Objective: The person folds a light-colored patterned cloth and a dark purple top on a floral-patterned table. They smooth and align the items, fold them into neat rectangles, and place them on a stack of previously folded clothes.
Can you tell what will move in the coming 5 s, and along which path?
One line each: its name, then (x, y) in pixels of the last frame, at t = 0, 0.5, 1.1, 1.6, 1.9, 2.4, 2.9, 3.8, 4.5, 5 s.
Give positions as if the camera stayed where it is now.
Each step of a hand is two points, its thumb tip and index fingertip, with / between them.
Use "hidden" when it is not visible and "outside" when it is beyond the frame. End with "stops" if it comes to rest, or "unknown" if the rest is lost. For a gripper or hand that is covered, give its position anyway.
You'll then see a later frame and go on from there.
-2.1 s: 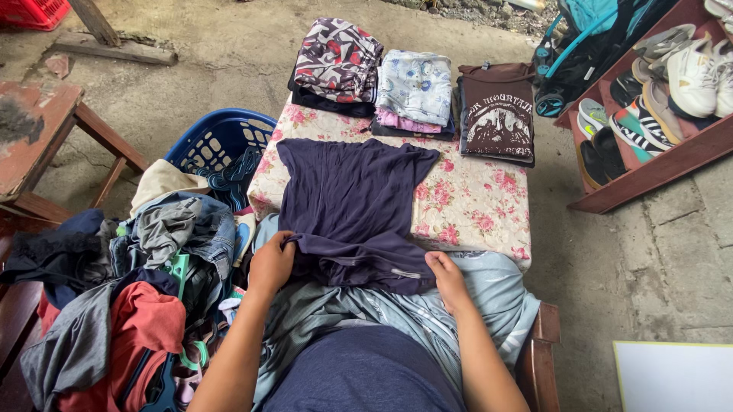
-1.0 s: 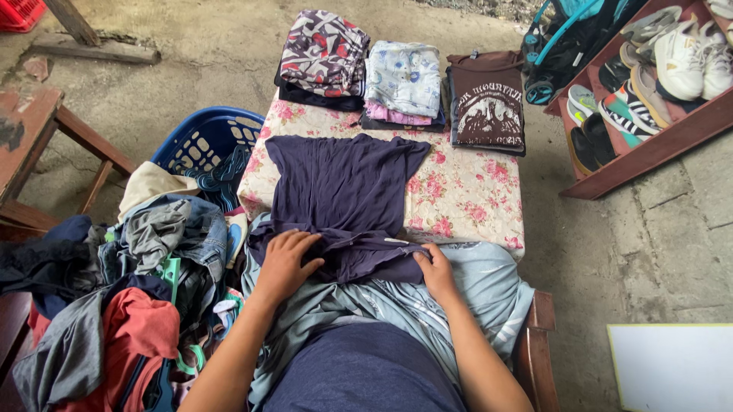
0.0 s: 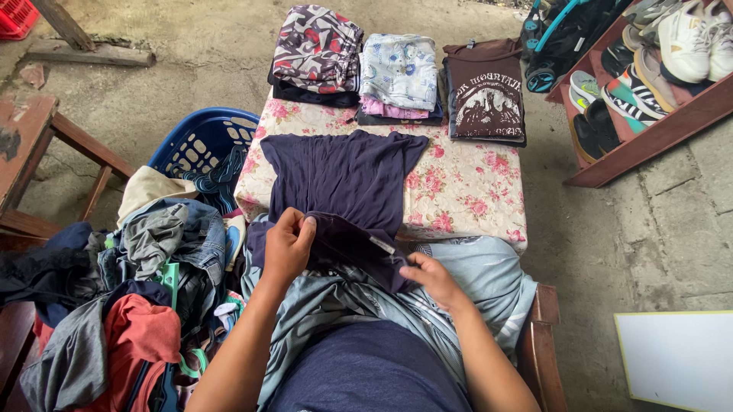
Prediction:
left hand: (312, 217)/(302, 231) (301, 207)/(289, 214) (395, 250)/(389, 245) (353, 211)/(367, 208) (370, 254)/(367, 260) (358, 229)/(365, 231) (350, 237)/(348, 221) (377, 256)/(381, 258) (380, 255)/(383, 242) (394, 276)/(396, 259)
right hand: (404, 271)/(403, 270) (446, 232)/(461, 232) (410, 211)/(409, 192) (396, 230)/(397, 219) (403, 221)/(404, 213) (373, 250)/(379, 231) (405, 230)/(410, 228) (407, 234)/(403, 224) (391, 250)/(380, 242) (393, 248)/(378, 244)

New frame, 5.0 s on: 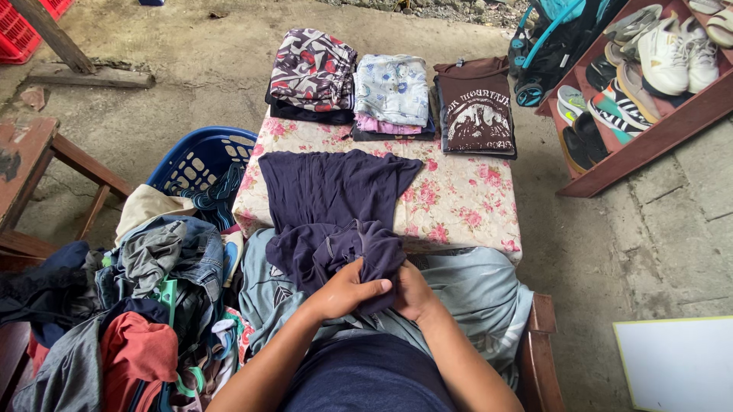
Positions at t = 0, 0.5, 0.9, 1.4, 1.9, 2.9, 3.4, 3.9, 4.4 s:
dark purple T-shirt: (334, 220) (337, 225) (345, 228) (362, 232) (361, 226) (357, 194) (382, 227) stops
left hand: (389, 286)/(390, 269) (402, 307)/(402, 289) (366, 272)/(365, 251) (368, 286)/(368, 245) (331, 247)/(327, 239) (375, 243)/(388, 225) (312, 187)/(307, 168) (307, 175)/(287, 161) (294, 187)/(287, 184)
right hand: (387, 258)/(372, 255) (387, 270)/(366, 266) (432, 260)/(420, 244) (499, 262)/(497, 257) (505, 251)/(509, 246) (377, 256)/(379, 243) (482, 220)/(477, 214) (454, 260)/(463, 218) (470, 258)/(462, 252)

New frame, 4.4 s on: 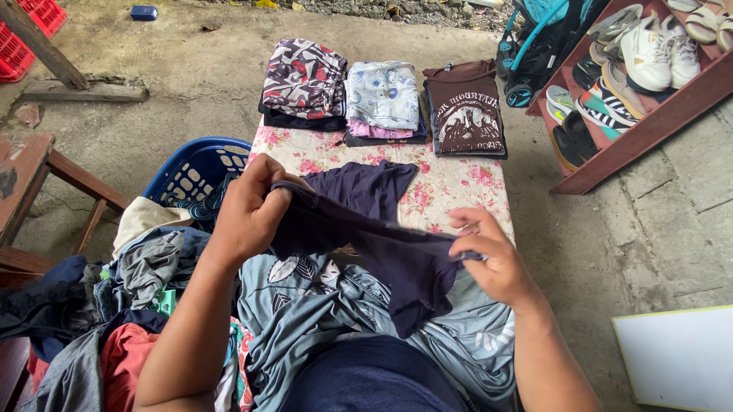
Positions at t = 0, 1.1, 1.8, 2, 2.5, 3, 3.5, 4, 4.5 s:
dark purple T-shirt: (369, 227) (413, 152) (477, 80) (451, 107) (395, 164) (349, 214) (351, 217) (354, 228) (349, 227)
left hand: (283, 192)/(276, 188) (267, 131)/(271, 101) (350, 2)/outside unknown
right hand: (459, 255)/(451, 249) (554, 116)/(558, 105) (666, 42)/(666, 35) unknown

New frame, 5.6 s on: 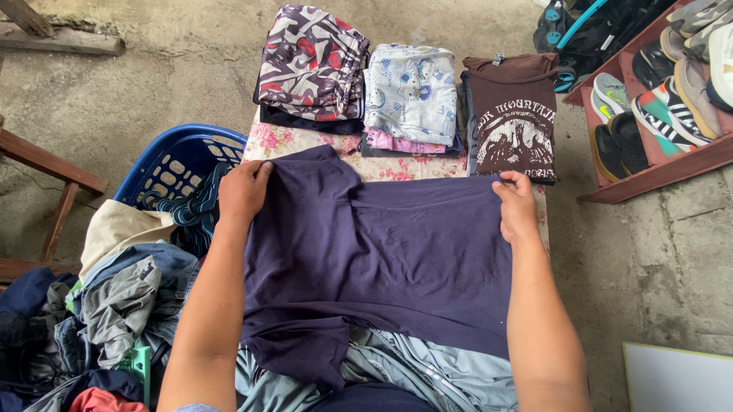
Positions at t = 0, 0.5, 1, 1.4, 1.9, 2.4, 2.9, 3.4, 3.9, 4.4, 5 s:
dark purple T-shirt: (366, 254) (371, 259) (395, 285) (388, 282) (384, 292) (366, 310) (336, 266) outside (388, 257) (378, 242) (371, 245)
left hand: (268, 165)/(262, 166) (168, 143)/(183, 161) (247, 219)/(239, 213) (176, 187)/(181, 194) (120, 185)/(144, 197) outside/(7, 213) unknown
right hand: (497, 183)/(503, 175) (590, 184)/(585, 181) (636, 203)/(625, 203) (659, 217)/(646, 215) (634, 243)/(623, 226) (719, 270)/(724, 268) outside outside (580, 180)/(582, 173) (521, 212)/(529, 198) (481, 340)/(493, 319)

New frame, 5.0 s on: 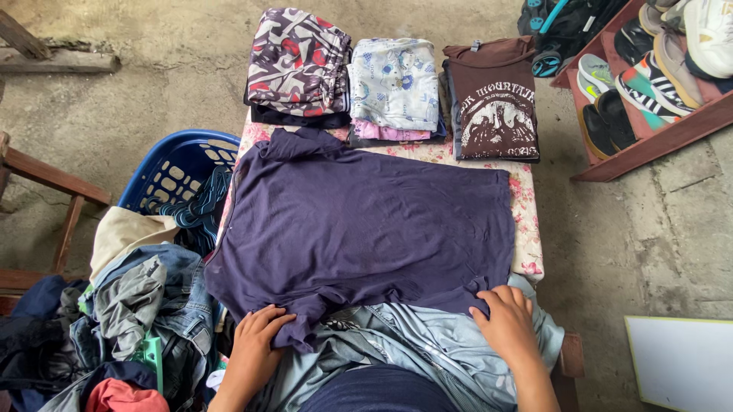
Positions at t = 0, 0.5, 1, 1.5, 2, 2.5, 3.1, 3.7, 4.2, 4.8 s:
dark purple T-shirt: (361, 229) (360, 232) (364, 252) (363, 250) (363, 249) (365, 246) (366, 225) stops
left hand: (284, 350)/(292, 314) (260, 331)/(266, 312) (248, 352)/(247, 337) (248, 381)/(263, 350) (246, 385)/(259, 368) (250, 358)/(246, 346) (266, 218)/(242, 203) (239, 252)/(230, 250) (235, 265)/(217, 256) (231, 267)/(218, 263)
right hand: (470, 311)/(480, 291) (473, 309)/(475, 298) (509, 353)/(514, 341) (483, 354)/(503, 317) (517, 359)/(516, 342) (522, 351)/(526, 339) (495, 256)/(513, 241) (512, 256)/(520, 236) (500, 265)/(520, 249) (498, 277)/(516, 256)

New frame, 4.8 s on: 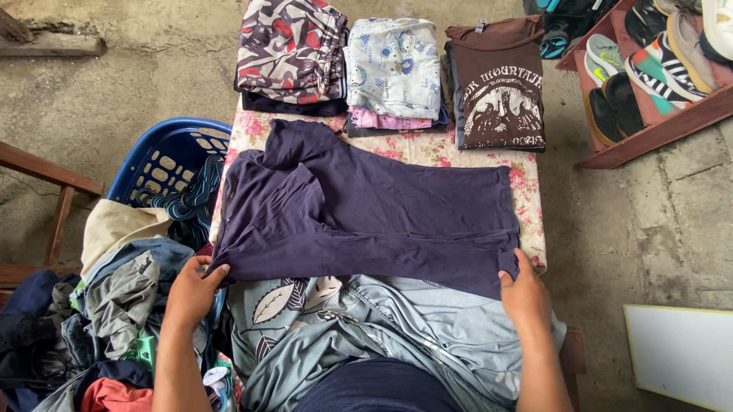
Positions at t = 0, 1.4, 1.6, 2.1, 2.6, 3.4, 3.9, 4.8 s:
dark purple T-shirt: (364, 217) (372, 241) (370, 239) (376, 242) (387, 245) (373, 240) stops
left hand: (226, 266)/(213, 262) (294, 225)/(303, 208) (282, 225)/(290, 210) (276, 225)/(281, 209) (285, 222)/(283, 204) (252, 291)/(259, 279) (279, 268)/(264, 248) (272, 217)/(262, 201)
right hand: (502, 275)/(521, 252) (311, 253)/(309, 243) (311, 261)/(311, 244) (317, 267)/(323, 266) (332, 242)/(335, 236) (326, 293)/(316, 280) (336, 289)/(342, 269) (426, 211)/(425, 201)

